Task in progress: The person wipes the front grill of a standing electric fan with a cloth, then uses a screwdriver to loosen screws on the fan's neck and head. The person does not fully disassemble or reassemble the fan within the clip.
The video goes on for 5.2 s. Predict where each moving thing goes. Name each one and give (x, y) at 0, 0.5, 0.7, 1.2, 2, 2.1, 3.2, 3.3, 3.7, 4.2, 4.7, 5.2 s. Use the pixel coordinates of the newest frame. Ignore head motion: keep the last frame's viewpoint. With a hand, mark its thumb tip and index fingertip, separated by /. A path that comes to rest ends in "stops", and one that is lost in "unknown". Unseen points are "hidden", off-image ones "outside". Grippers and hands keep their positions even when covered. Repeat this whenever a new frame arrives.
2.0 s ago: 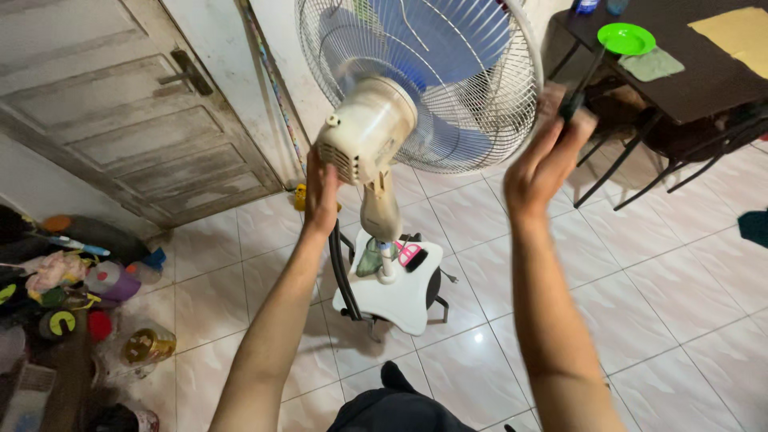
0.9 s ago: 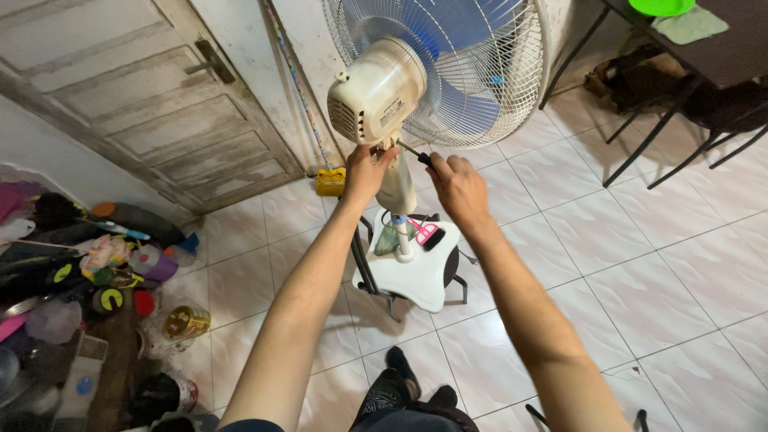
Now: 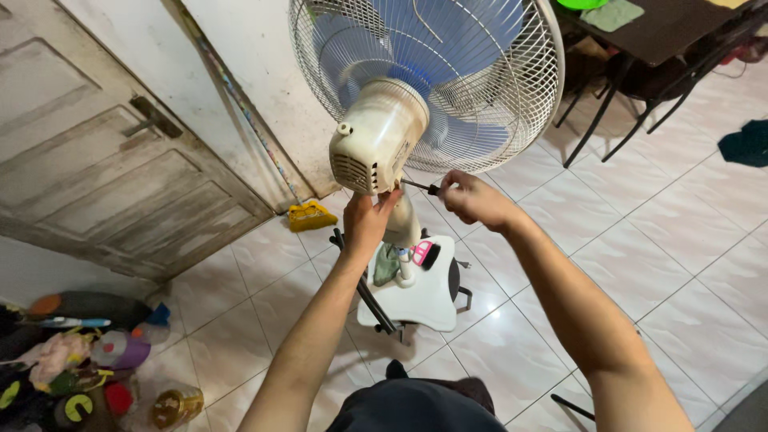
black-handled screwdriver: (432, 190) (433, 193) (432, 192) (449, 187) (432, 179) (432, 178) (428, 186) (431, 180) (431, 166) (438, 166) (432, 167) (430, 170)
left hand: (401, 194)/(384, 179) (403, 193)/(386, 177) (402, 192)/(386, 177) (399, 193)/(380, 177) (400, 193)/(381, 182) (401, 193)/(381, 181) (400, 193)/(378, 179) (401, 193)/(380, 180) (400, 195)/(381, 183) (405, 193)/(372, 168) (412, 170)/(381, 134) (404, 173)/(362, 142)
right hand: (443, 195)/(442, 193) (439, 191)/(435, 206) (443, 201)/(444, 193) (454, 199)/(457, 191) (442, 189)/(440, 180) (440, 190)/(439, 181) (434, 193)/(431, 184) (435, 188)/(432, 178) (443, 174)/(438, 162) (460, 185)/(426, 176) (439, 175)/(442, 164) (441, 181)/(439, 169)

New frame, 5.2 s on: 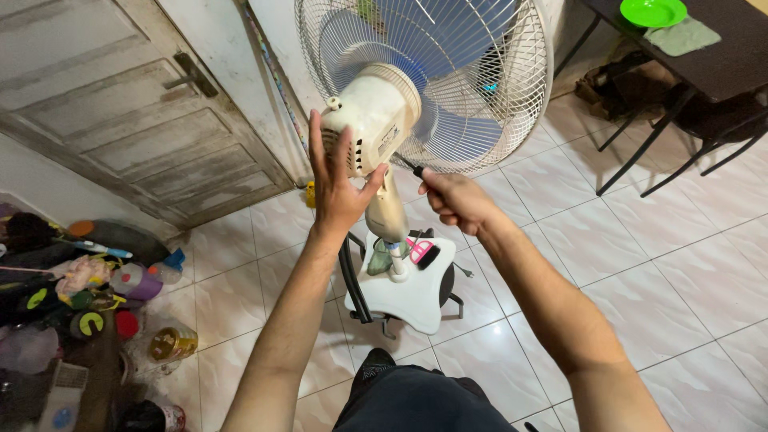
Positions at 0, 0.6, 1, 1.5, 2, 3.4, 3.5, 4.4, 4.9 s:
black-handled screwdriver: (418, 170) (423, 167) (420, 167) (421, 168) (417, 172) (389, 227) (384, 228) (380, 223) (381, 220)
left hand: (383, 168)/(336, 129) (403, 216)/(365, 184) (404, 218)/(366, 183) (341, 175)/(306, 135) (353, 148)/(323, 106) (378, 199)/(388, 176) (378, 198)/(388, 177) (371, 201)/(385, 180) (365, 199)/(382, 181)
right hand: (426, 184)/(428, 171) (432, 180)/(432, 167) (431, 179)/(427, 162) (429, 183)/(436, 170) (429, 181)/(435, 178) (380, 234)/(387, 238) (374, 234)/(382, 239) (378, 222)/(376, 228) (374, 223)/(382, 230)

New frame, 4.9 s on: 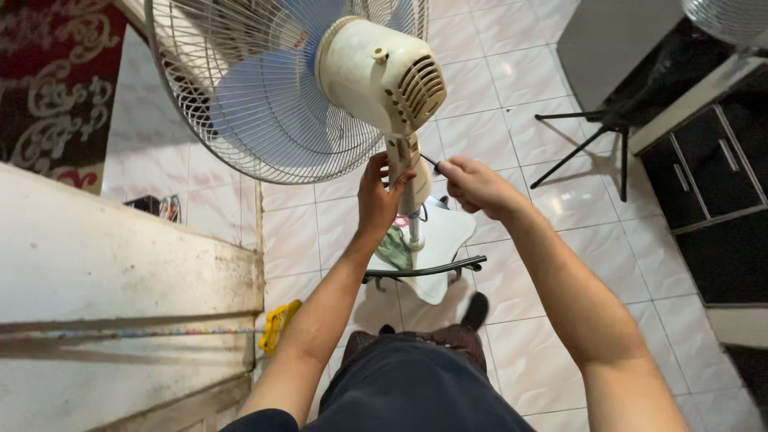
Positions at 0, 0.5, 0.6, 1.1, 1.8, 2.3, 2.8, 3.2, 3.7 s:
black-handled screwdriver: (438, 167) (439, 167) (438, 166) (439, 165) (444, 190) (425, 180) (420, 177) (426, 178) (455, 182)
left hand: (415, 173)/(394, 157) (411, 172)/(392, 149) (412, 172)/(394, 147) (411, 172)/(393, 148) (409, 174)/(392, 146) (306, 183)/(297, 173) (355, 183)/(354, 174) (398, 181)/(394, 156) (276, 161)/(290, 152)
right hand: (442, 173)/(447, 170) (447, 165)/(442, 185) (446, 174)/(449, 178) (440, 173)/(438, 160) (451, 191)/(451, 200) (422, 188)/(436, 187) (429, 190)/(430, 181) (429, 187)/(431, 189) (455, 188)/(457, 188)

